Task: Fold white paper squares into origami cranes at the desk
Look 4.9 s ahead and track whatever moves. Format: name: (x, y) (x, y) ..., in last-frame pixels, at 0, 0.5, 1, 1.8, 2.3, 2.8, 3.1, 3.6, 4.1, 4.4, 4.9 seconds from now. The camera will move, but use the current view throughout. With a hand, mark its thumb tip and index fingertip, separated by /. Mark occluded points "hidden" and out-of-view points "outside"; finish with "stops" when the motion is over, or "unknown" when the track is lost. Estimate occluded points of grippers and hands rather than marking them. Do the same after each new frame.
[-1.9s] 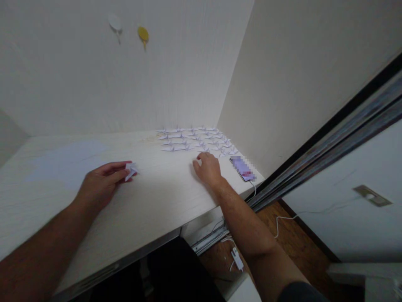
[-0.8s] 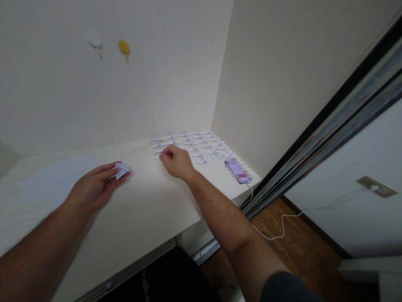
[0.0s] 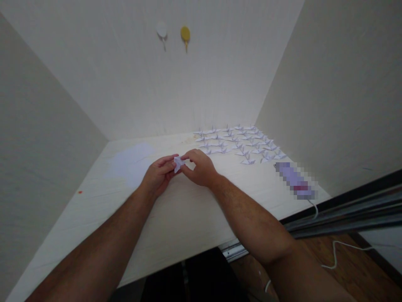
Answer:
left hand: (178, 164)/(178, 157) (180, 165)/(179, 157) (182, 165)/(182, 158) (180, 165)/(180, 160) (178, 164)/(179, 159) (178, 164)/(181, 159) (179, 164)/(182, 160) stops
right hand: (181, 167)/(181, 161) (182, 165)/(180, 161) (182, 163)/(181, 163) (183, 162)/(183, 164) (181, 166)/(186, 166) (184, 163)/(185, 162) (186, 164)/(186, 163) (186, 164)/(187, 163) (189, 163)/(182, 162) (191, 161)/(185, 162) (192, 160)/(187, 161)

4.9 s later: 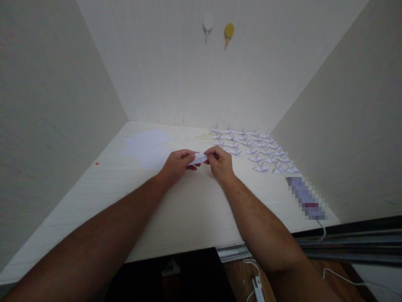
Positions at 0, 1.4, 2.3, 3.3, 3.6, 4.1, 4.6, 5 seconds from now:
partly folded white origami paper: (199, 159) (197, 157) (199, 158) (195, 158) (193, 157) (190, 155) (189, 156) (194, 156)
right hand: (209, 155)/(205, 155) (201, 156)/(203, 155) (203, 153)/(205, 156) (200, 158)/(200, 156) (199, 159)/(198, 156) (193, 162)/(198, 158) (198, 160)/(199, 164) (198, 154)/(200, 156)

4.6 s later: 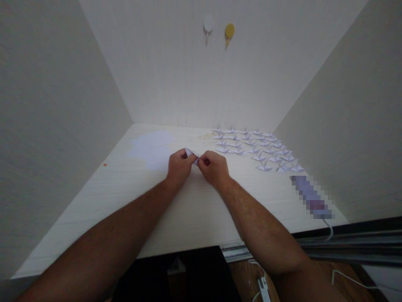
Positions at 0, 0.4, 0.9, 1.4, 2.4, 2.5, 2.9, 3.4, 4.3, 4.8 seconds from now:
partly folded white origami paper: (192, 156) (197, 157) (199, 158) (200, 158) (197, 152) (196, 154) (195, 155) (195, 156) (198, 159) (199, 158)
left hand: (197, 155)/(196, 159) (199, 159)/(201, 155) (201, 157)/(199, 157) (199, 157)/(196, 160) (196, 151)/(195, 153) (194, 150)/(193, 151) (192, 150)/(191, 153) (192, 150)/(192, 152) (200, 156)/(198, 159) (200, 155)/(198, 159)
right hand: (201, 160)/(202, 164) (201, 155)/(202, 156) (202, 154)/(205, 157) (202, 154)/(204, 157) (198, 158)/(203, 165) (198, 159)/(203, 166) (198, 160)/(202, 167) (199, 160)/(203, 167) (201, 158)/(204, 158) (201, 157)/(204, 159)

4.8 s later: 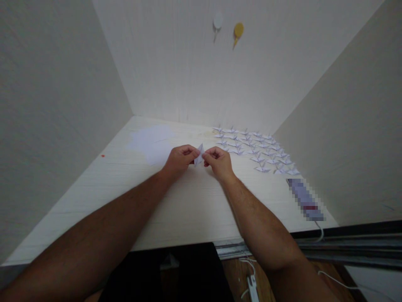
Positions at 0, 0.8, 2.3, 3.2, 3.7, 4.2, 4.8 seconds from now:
partly folded white origami paper: (200, 155) (201, 154) (202, 156) (203, 156) (202, 155) (196, 164) (195, 168)
right hand: (202, 154)/(205, 156) (204, 152)/(206, 156) (200, 159)/(206, 162) (205, 153)/(207, 158) (205, 151)/(207, 155) (199, 158)/(203, 161) (199, 162)/(203, 165)

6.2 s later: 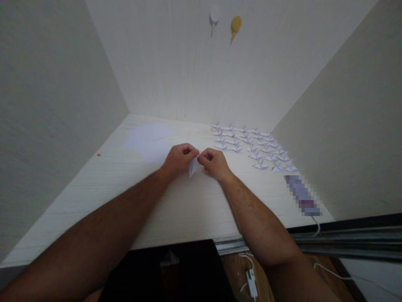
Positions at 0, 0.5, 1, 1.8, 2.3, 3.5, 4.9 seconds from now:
partly folded white origami paper: (194, 164) (197, 154) (196, 153) (199, 150) (197, 148) (195, 153) (197, 155)
left hand: (200, 152)/(196, 156) (201, 152)/(196, 156) (195, 146)/(192, 149) (197, 148)/(195, 152) (197, 148)/(193, 155) (195, 146)/(192, 154) (197, 148)/(196, 152)

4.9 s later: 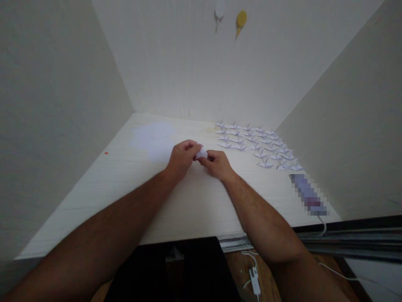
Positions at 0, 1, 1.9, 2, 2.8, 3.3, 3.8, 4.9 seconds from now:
partly folded white origami paper: (202, 154) (197, 152) (199, 148) (201, 145) (197, 146) (198, 146) (202, 152) (203, 153)
right hand: (199, 158)/(204, 165) (199, 159)/(202, 165) (202, 156)/(206, 161) (203, 153)/(207, 160) (203, 155)/(205, 151) (204, 155)/(203, 145) (202, 154)/(205, 151) (203, 153)/(203, 155)

